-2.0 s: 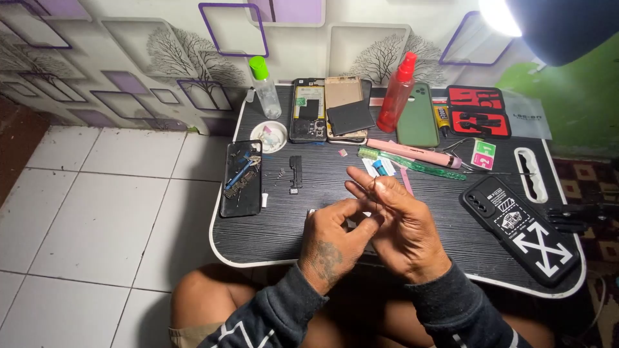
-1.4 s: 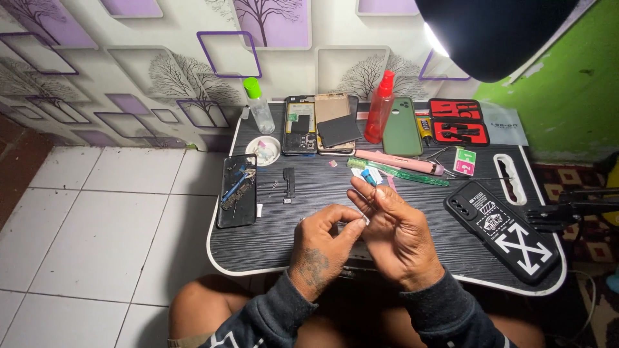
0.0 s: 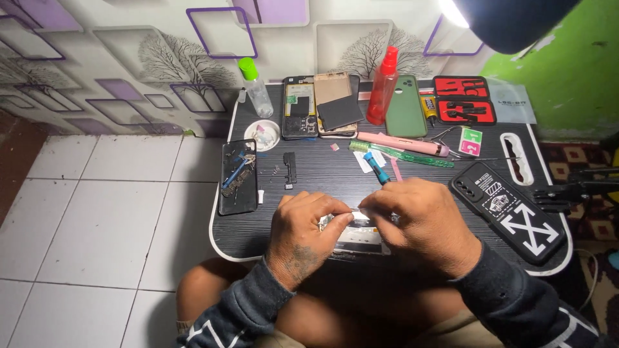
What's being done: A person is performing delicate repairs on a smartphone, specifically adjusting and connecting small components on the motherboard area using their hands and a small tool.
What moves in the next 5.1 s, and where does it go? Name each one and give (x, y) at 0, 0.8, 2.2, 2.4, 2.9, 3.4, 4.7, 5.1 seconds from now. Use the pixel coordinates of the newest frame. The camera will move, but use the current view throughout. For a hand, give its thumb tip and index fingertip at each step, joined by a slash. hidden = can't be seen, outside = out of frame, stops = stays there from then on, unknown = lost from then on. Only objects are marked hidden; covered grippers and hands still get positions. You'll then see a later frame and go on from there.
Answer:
left hand: (348, 213)/(348, 215) (345, 212)/(345, 215) (342, 216)/(344, 216) (344, 218)/(344, 218) (344, 218)/(345, 219) (339, 221)/(345, 219) (343, 216)/(349, 212) (343, 211)/(344, 215)
right hand: (366, 212)/(366, 210) (356, 216)/(350, 217) (349, 217)/(351, 218) (353, 216)/(355, 215) (351, 215)/(355, 221) (352, 216)/(355, 222) (357, 215)/(363, 230) (351, 215)/(353, 220)

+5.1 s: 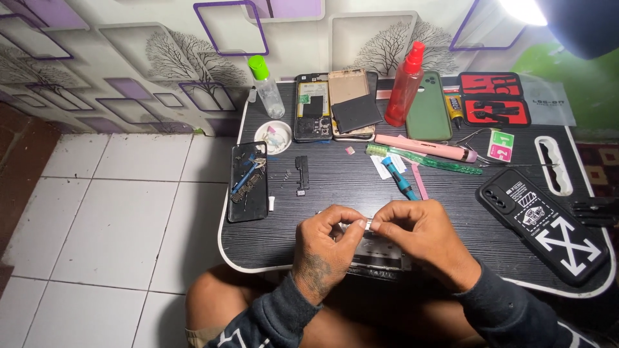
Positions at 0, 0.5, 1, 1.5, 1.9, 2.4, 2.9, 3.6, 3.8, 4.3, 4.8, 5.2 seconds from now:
tiny silver flex connector: (368, 224) (357, 214) (359, 215) (359, 215) (357, 214) (354, 215) (354, 212) (357, 213) (356, 214) (350, 215) stops
left hand: (362, 222)/(363, 226) (351, 213)/(353, 220) (352, 215)/(354, 223) (353, 214)/(355, 221) (353, 214)/(356, 219) (349, 214)/(351, 220) (349, 212)/(351, 220) (349, 214)/(351, 223) (352, 215)/(353, 222) (333, 217)/(333, 218) (339, 225)/(338, 213) (341, 225)/(341, 216)
right hand: (370, 225)/(373, 231) (361, 213)/(364, 212) (364, 211)/(367, 218) (364, 211)/(366, 218) (363, 210)/(362, 216) (361, 211)/(362, 219) (356, 210)/(357, 210) (362, 210)/(363, 213) (362, 213)/(363, 219) (360, 210)/(364, 219) (354, 210)/(358, 216) (353, 215)/(352, 216)

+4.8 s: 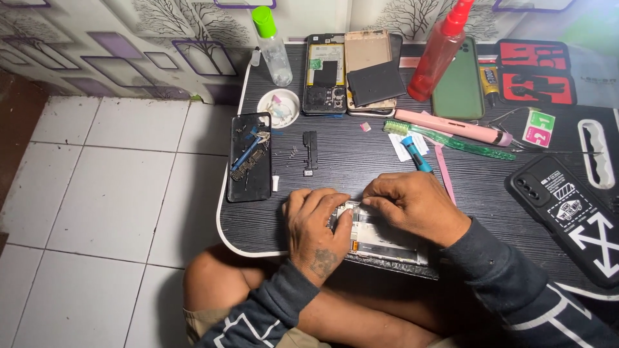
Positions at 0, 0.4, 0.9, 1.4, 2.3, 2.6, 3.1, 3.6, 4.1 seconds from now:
left hand: (348, 212)/(348, 199) (351, 211)/(351, 202) (353, 210)/(351, 208) (350, 208)/(348, 212) (351, 214)/(347, 208) (351, 214)/(347, 209) (351, 216)/(347, 209) (352, 218)/(347, 210) (350, 219)/(353, 211)

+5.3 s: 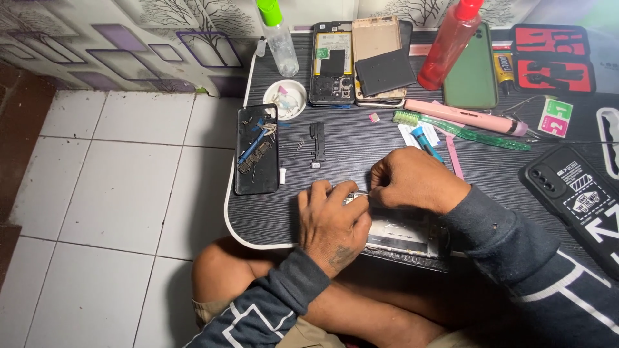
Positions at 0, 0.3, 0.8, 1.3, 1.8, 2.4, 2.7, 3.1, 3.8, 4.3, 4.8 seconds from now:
left hand: (363, 209)/(363, 214) (364, 210)/(363, 211) (366, 213)/(360, 202) (369, 212)/(361, 201) (369, 211)/(363, 199) (369, 211)/(362, 198) (368, 210)/(361, 198) (368, 210)/(363, 201) (367, 210)/(362, 211) (367, 212)/(363, 203) (368, 212)/(360, 200)

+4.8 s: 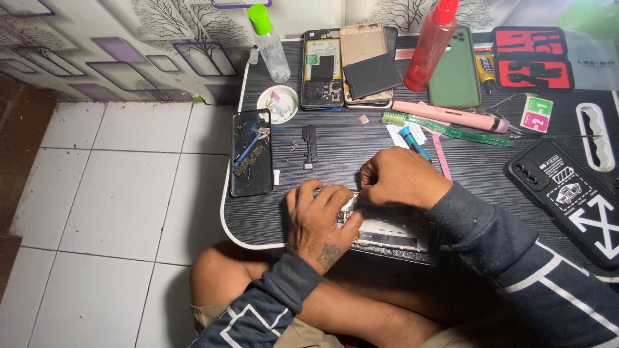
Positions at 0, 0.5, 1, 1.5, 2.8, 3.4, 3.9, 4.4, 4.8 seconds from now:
left hand: (360, 211)/(351, 199) (360, 210)/(352, 202) (358, 209)/(352, 212) (362, 210)/(353, 202) (367, 211)/(348, 198) stops

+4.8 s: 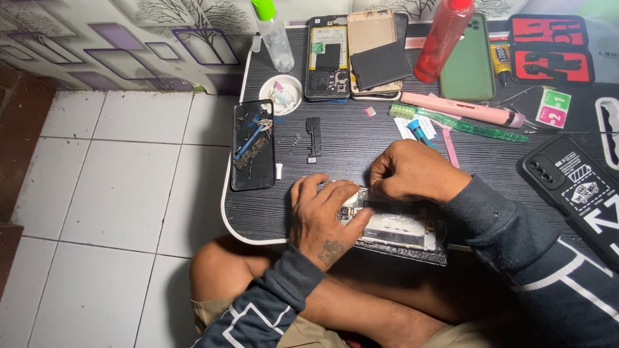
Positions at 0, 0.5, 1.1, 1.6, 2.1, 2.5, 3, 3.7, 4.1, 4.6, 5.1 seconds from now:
left hand: (371, 208)/(357, 190) (370, 208)/(360, 193) (367, 207)/(361, 193) (371, 210)/(362, 197) (366, 210)/(361, 193) (368, 211)/(357, 192) (366, 211)/(359, 193) (368, 212)/(356, 191) (369, 211)/(360, 192) (369, 211)/(359, 192) (346, 190)/(348, 180)

